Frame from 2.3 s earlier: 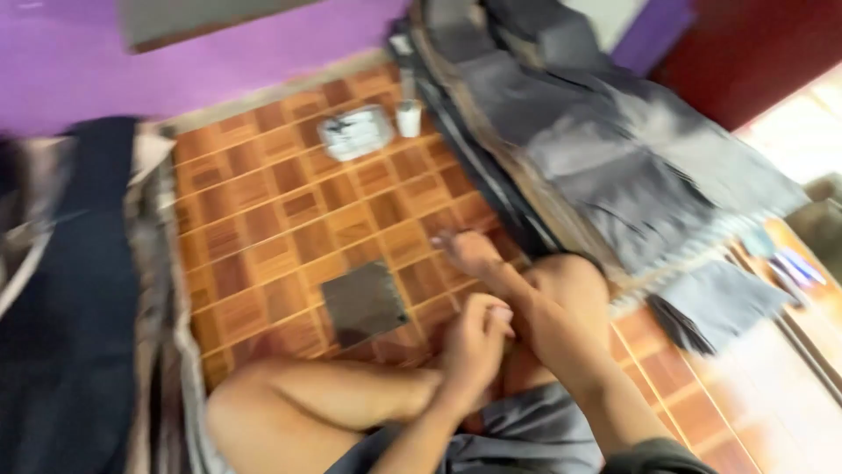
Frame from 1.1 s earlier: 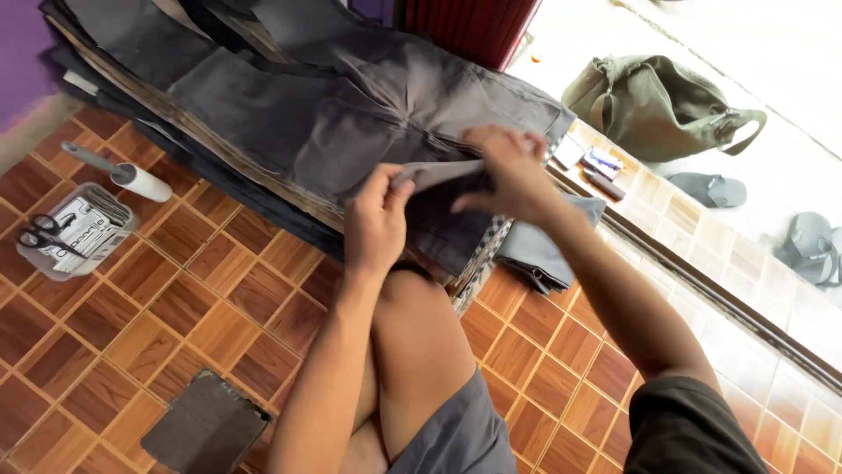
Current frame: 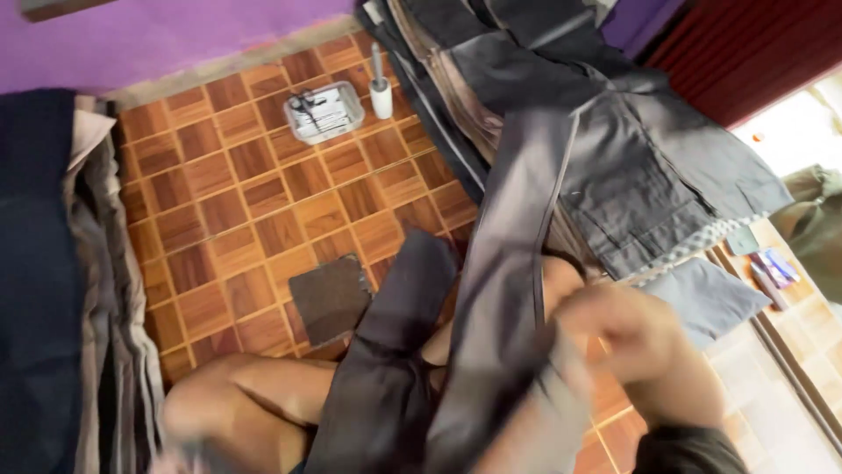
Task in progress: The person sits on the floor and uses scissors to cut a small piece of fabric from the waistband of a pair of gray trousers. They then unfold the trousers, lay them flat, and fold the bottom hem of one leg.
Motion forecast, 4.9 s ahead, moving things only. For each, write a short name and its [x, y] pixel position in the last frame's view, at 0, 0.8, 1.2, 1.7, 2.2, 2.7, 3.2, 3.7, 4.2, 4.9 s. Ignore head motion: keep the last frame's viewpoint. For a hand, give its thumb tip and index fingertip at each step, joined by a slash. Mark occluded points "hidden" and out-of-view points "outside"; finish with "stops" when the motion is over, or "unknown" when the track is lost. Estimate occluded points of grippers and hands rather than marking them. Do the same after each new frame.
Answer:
gray trousers with brown leather patch: [454, 362] [358, 250] [349, 248] [349, 272] [342, 266] [339, 268] [324, 255] [323, 256] [326, 266] [321, 276]
left hand: [219, 409]/[206, 415] [244, 262]/[247, 252] [247, 258]/[244, 242] [360, 261]/[345, 250] [363, 262]/[351, 256] [358, 284]/[355, 262] [354, 279]/[338, 241] [355, 280]/[346, 238] [349, 277]/[338, 244] [345, 282]/[333, 274]
right hand: [551, 337]/[547, 336] [480, 185]/[476, 201] [472, 184]/[466, 191] [402, 237]/[396, 233] [375, 261]/[387, 240] [387, 248]/[390, 261] [364, 269]/[364, 249] [366, 265]/[363, 250] [425, 217]/[426, 227] [528, 298]/[528, 286]

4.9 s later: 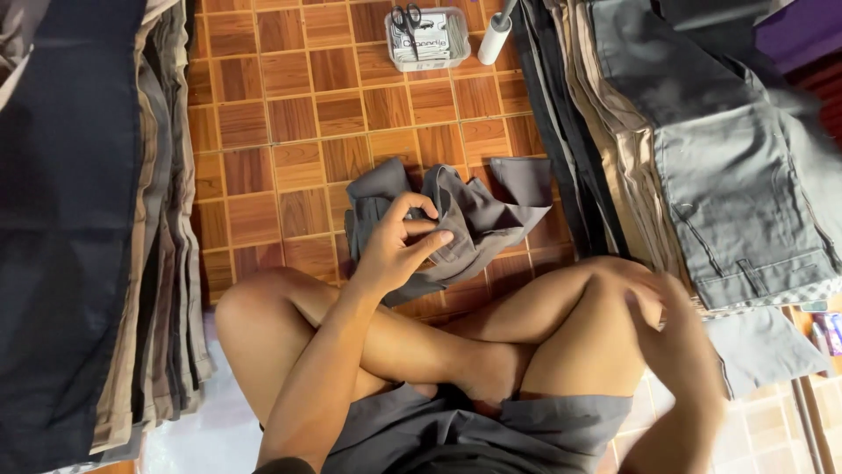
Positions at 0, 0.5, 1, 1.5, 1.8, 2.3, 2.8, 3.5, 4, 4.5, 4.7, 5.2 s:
gray trousers with brown leather patch: [454, 224] [428, 236] [441, 224] [443, 225] [449, 241] [452, 230] [448, 224] [447, 249] [434, 225] [457, 249] stops
left hand: [447, 234]/[432, 221] [423, 252]/[399, 245] [390, 242]/[386, 242] [424, 253]/[415, 250] [389, 241]/[380, 240] [373, 249]/[389, 184] [392, 216]/[376, 149] [462, 288]/[434, 300] [388, 177]/[397, 186] [425, 228]/[412, 213] [422, 222]/[411, 216] [399, 204]/[405, 219]
right hand: [623, 301]/[622, 288] [461, 171]/[482, 211] [577, 142]/[577, 198] [442, 251]/[463, 259] [534, 193]/[537, 221] [542, 176]/[539, 206] [502, 192]/[500, 203] [490, 191]/[510, 184] [502, 195]/[505, 193] [530, 198]/[528, 207] [530, 197]/[527, 207] [528, 187]/[524, 201]

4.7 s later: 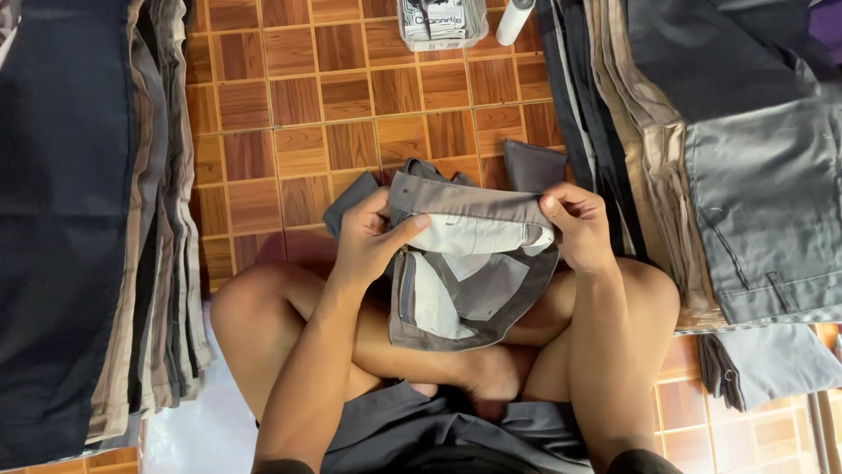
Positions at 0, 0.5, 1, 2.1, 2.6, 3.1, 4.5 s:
gray trousers with brown leather patch: [460, 257] [464, 253] [461, 259] [456, 258] [455, 262] [451, 255] [429, 224]
left hand: [426, 224]/[414, 216] [402, 203]/[408, 219] [413, 207]/[416, 196] [449, 233]/[442, 196] [438, 236]/[432, 201] [442, 213]/[441, 229] [409, 163]/[413, 191]
right hand: [544, 199]/[540, 208] [542, 188]/[536, 203] [533, 201]/[527, 209] [498, 207]/[493, 209] [496, 201]/[482, 213] [449, 231]/[445, 235] [461, 17]/[414, 5]

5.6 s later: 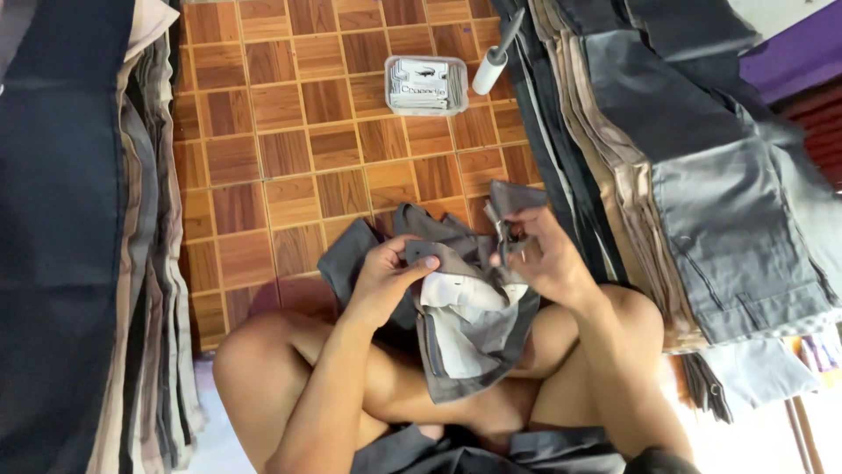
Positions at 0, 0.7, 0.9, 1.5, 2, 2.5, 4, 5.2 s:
gray trousers with brown leather patch: [454, 290] [459, 310] [459, 313] [458, 312] [459, 312] [460, 308] [460, 312] [439, 284]
black-handled scissors: [505, 240] [493, 300] [491, 300] [487, 300] [488, 297] [499, 285] [494, 287] [425, 73]
left hand: [438, 259]/[435, 250] [459, 293]/[456, 284] [460, 294]/[459, 289] [456, 293]/[457, 286] [453, 293]/[456, 287] [443, 282]/[445, 277] [448, 286]/[447, 286] [412, 247]/[393, 253]
right hand: [496, 261]/[506, 220] [493, 315]/[494, 274] [493, 317]/[496, 274] [488, 311]/[494, 273] [488, 307]/[493, 276] [495, 299]/[505, 260] [496, 290]/[501, 263] [428, 82]/[435, 72]

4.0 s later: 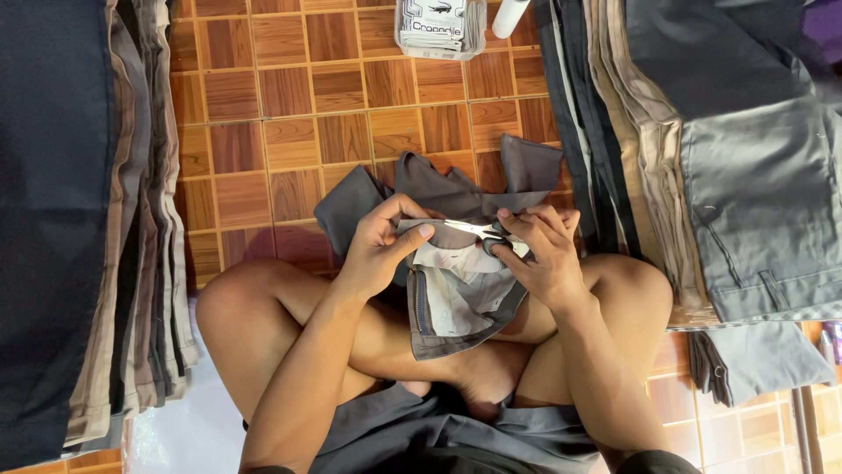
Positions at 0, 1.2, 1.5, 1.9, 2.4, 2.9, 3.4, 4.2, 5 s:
gray trousers with brown leather patch: [447, 257] [430, 229] [438, 234] [457, 251] [444, 269] [439, 261] [423, 243] [426, 255] [432, 261]
black-handled scissors: [487, 233] [442, 6] [435, 0] [435, 0] [435, 0] [435, 0] [432, 3] [464, 113] [460, 242]
left hand: [437, 228]/[436, 228] [405, 188]/[385, 193] [405, 189]/[387, 195] [394, 194]/[383, 185] [439, 250]/[434, 243] [449, 241]/[434, 239] [425, 187]/[423, 190] [432, 206]/[423, 188] [423, 202]/[408, 212]
right hand: [492, 241]/[499, 210] [444, 18]/[452, 7] [442, 71]/[446, 85] [523, 231]/[518, 235] [460, 232]/[458, 228] [445, 217]/[446, 221] [446, 28]/[449, 26] [467, 137]/[463, 104] [452, 261]/[464, 229]

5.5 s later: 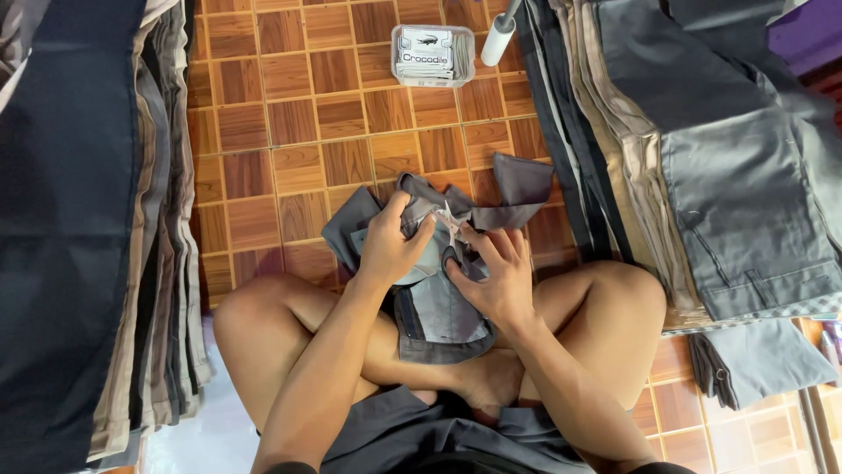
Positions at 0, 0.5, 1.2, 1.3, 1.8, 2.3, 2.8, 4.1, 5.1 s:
gray trousers with brown leather patch: [434, 266] [434, 264] [436, 266] [436, 265] [435, 264] [436, 267] [438, 265] [438, 262] [423, 247]
black-handled scissors: [455, 236] [456, 231] [459, 236] [460, 236] [460, 243] [462, 247] [465, 248] [502, 227] [425, 44]
left hand: [426, 212]/[416, 219] [431, 212]/[419, 220] [438, 217]/[423, 224] [438, 217]/[423, 224] [432, 213]/[433, 222] [438, 217]/[432, 217] [435, 215]/[427, 219] [427, 212]/[414, 215] [402, 219]/[398, 204]
right hand: [452, 258]/[461, 231] [451, 256]/[462, 228] [463, 259]/[466, 233] [465, 257]/[467, 234] [461, 268]/[463, 240] [464, 272]/[469, 246] [463, 272]/[469, 247] [498, 246]/[505, 218] [438, 82]/[433, 80]

